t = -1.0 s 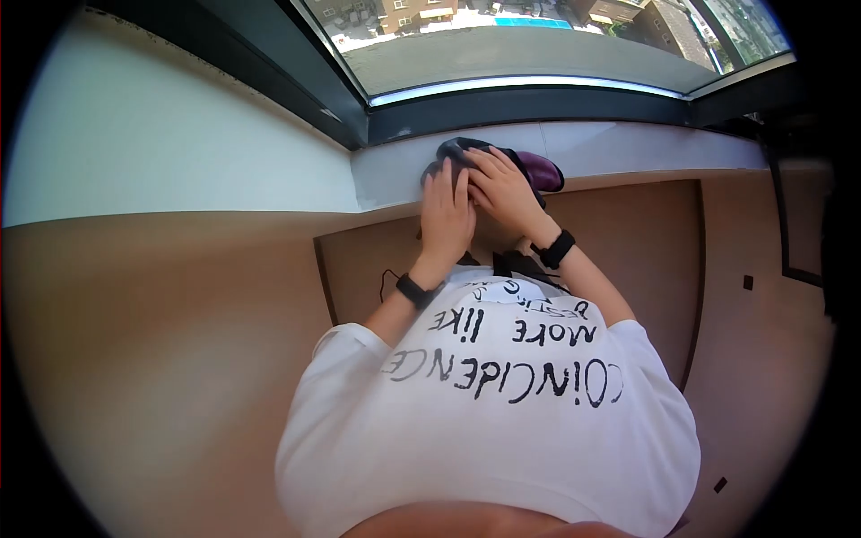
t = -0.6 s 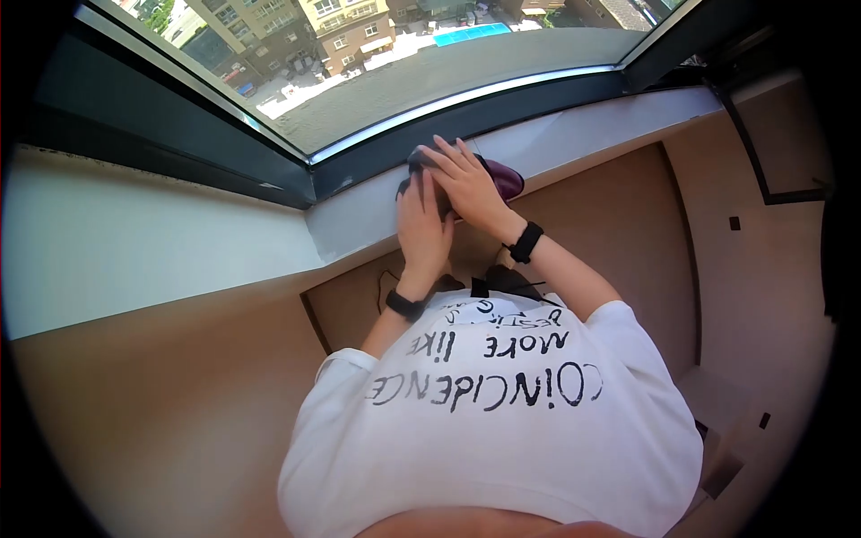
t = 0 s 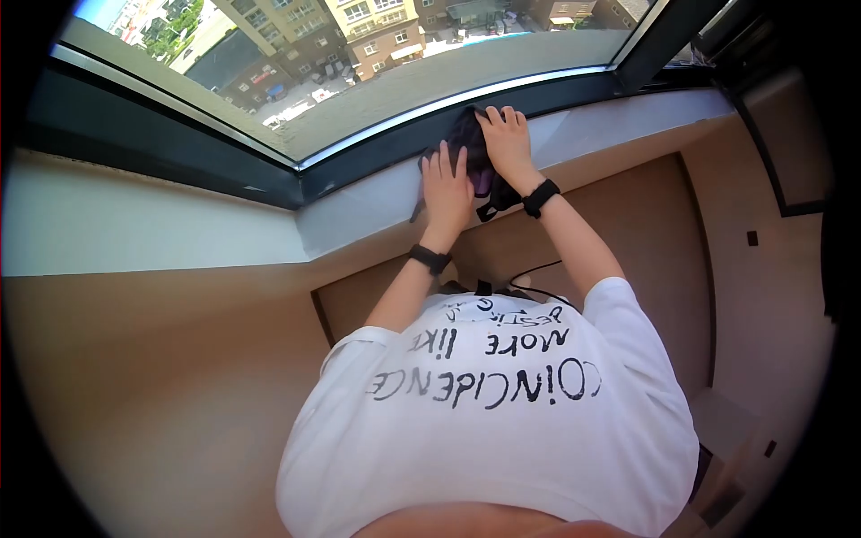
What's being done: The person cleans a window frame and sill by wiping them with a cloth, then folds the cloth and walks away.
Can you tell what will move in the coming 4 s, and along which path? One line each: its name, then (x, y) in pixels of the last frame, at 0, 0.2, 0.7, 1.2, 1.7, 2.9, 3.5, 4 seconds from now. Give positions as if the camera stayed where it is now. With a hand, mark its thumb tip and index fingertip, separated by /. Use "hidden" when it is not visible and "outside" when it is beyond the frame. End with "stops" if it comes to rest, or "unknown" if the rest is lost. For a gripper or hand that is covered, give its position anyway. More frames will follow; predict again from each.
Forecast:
dark gray and purple cloth: (467, 156) (500, 156) (560, 202) (668, 240) (687, 246) (722, 393) (733, 431) (695, 474)
left hand: (466, 177)/(462, 148) (494, 173)/(492, 149) (548, 202)/(558, 180) (661, 261)/(665, 221) (692, 240)/(700, 237) unknown
right hand: (490, 130)/(481, 113) (528, 144)/(523, 127) (586, 209)/(579, 200) (670, 251)/(677, 240) (676, 249)/(680, 233) (723, 393)/(716, 400) (736, 430)/(727, 435) (698, 475)/(690, 478)

